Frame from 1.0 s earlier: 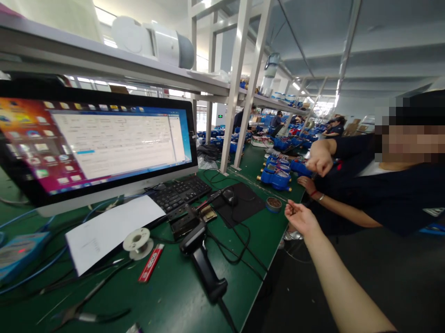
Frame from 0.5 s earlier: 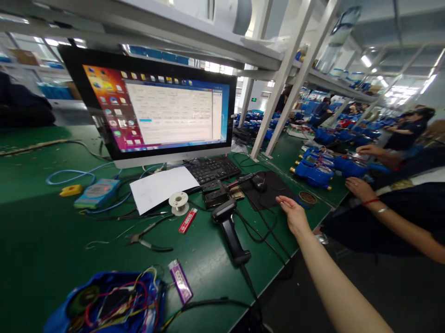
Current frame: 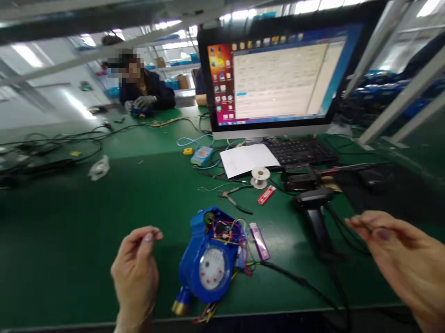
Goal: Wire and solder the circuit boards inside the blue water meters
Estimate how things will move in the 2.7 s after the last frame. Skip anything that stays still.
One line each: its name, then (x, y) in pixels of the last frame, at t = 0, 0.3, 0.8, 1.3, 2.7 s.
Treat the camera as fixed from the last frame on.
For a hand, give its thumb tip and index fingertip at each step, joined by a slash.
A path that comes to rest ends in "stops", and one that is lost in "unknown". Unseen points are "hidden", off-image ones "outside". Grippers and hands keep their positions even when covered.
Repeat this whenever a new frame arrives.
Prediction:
short thin piece of solder wire: (350, 223) (266, 240) (260, 227) (255, 231) (230, 231)
right hand: (370, 224)/(374, 223) (272, 236)/(273, 231) (263, 223)/(267, 219) (259, 228)/(262, 225) (231, 226)/(231, 228)

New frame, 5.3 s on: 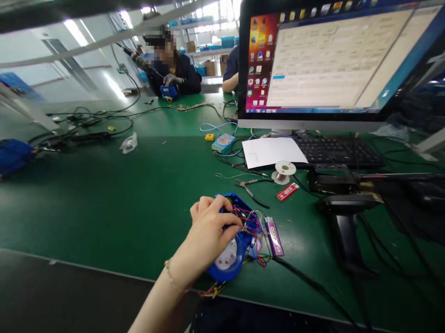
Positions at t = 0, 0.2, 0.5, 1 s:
round metal tin of soldering flux: hidden hidden (274, 229) (257, 234)

